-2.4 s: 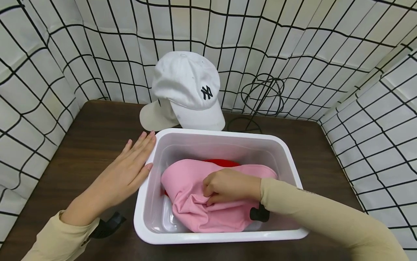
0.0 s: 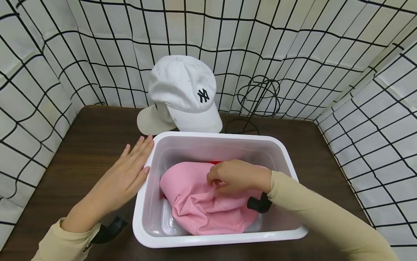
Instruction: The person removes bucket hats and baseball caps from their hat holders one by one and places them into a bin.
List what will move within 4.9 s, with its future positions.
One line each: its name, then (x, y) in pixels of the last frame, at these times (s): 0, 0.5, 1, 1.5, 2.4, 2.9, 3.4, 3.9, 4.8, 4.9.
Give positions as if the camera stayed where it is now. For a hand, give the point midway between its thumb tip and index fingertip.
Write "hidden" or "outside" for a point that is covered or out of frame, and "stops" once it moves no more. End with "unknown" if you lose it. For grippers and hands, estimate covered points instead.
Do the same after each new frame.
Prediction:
right hand: (207, 189) (203, 173) (203, 164) (203, 153) (203, 128) (203, 111) (198, 97) (192, 87) (186, 80) (186, 80)

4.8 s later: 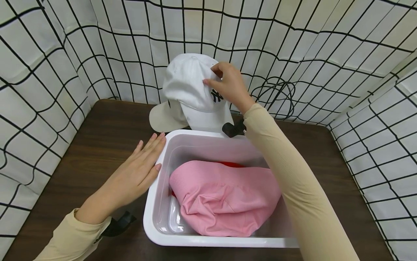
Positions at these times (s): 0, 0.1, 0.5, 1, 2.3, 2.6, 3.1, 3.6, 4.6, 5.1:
white NY baseball cap: (198, 91) (198, 91) (198, 91) (198, 90) (204, 81) (208, 81) (214, 84) (220, 88) (240, 122) (243, 159)
right hand: (200, 78) (200, 79) (201, 78) (203, 75) (214, 63) (218, 61) (224, 58) (231, 63) (259, 95) (261, 135)

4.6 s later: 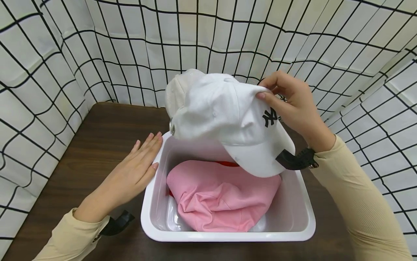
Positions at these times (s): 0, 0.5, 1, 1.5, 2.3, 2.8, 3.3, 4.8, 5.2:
white NY baseball cap: (232, 120) (235, 156) (228, 177) (222, 184) (217, 190) (214, 195) stops
right hand: (251, 95) (252, 132) (239, 160) (227, 174) (210, 182) (205, 185) (205, 186) (202, 181) (203, 181)

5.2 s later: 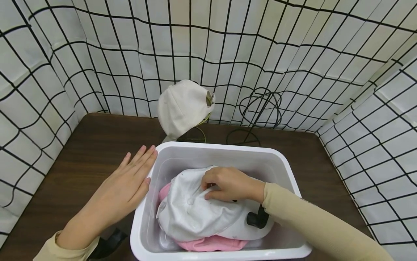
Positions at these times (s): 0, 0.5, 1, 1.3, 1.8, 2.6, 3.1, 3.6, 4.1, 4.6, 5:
right hand: (198, 194) (214, 192) (218, 200) (216, 201) (211, 188) (205, 160) (202, 148) (197, 138) (192, 128) (191, 114) (191, 101)

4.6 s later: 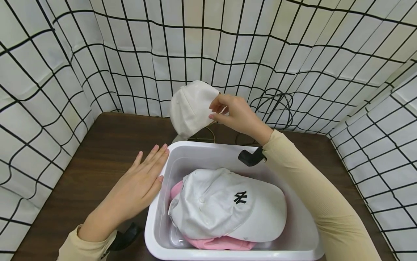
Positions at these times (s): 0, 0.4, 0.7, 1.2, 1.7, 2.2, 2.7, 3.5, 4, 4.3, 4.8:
beige baseball cap: (194, 108) (194, 108) (194, 108) (194, 108) (194, 108) (194, 108) (194, 105) (186, 93) (175, 92) (166, 93) (157, 81)
right hand: (203, 114) (203, 102) (202, 94) (196, 89) (194, 90) (194, 92) (193, 83) (185, 65) (171, 64) (161, 63) (158, 46)

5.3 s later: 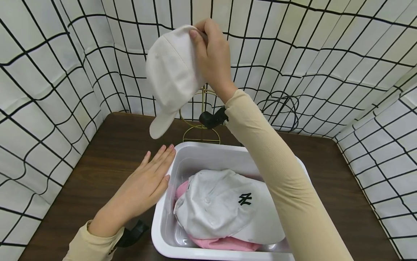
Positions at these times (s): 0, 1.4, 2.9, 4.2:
beige baseball cap: (175, 73) (207, 95) (219, 99) (238, 166)
right hand: (186, 33) (212, 67) (233, 74) (260, 135)

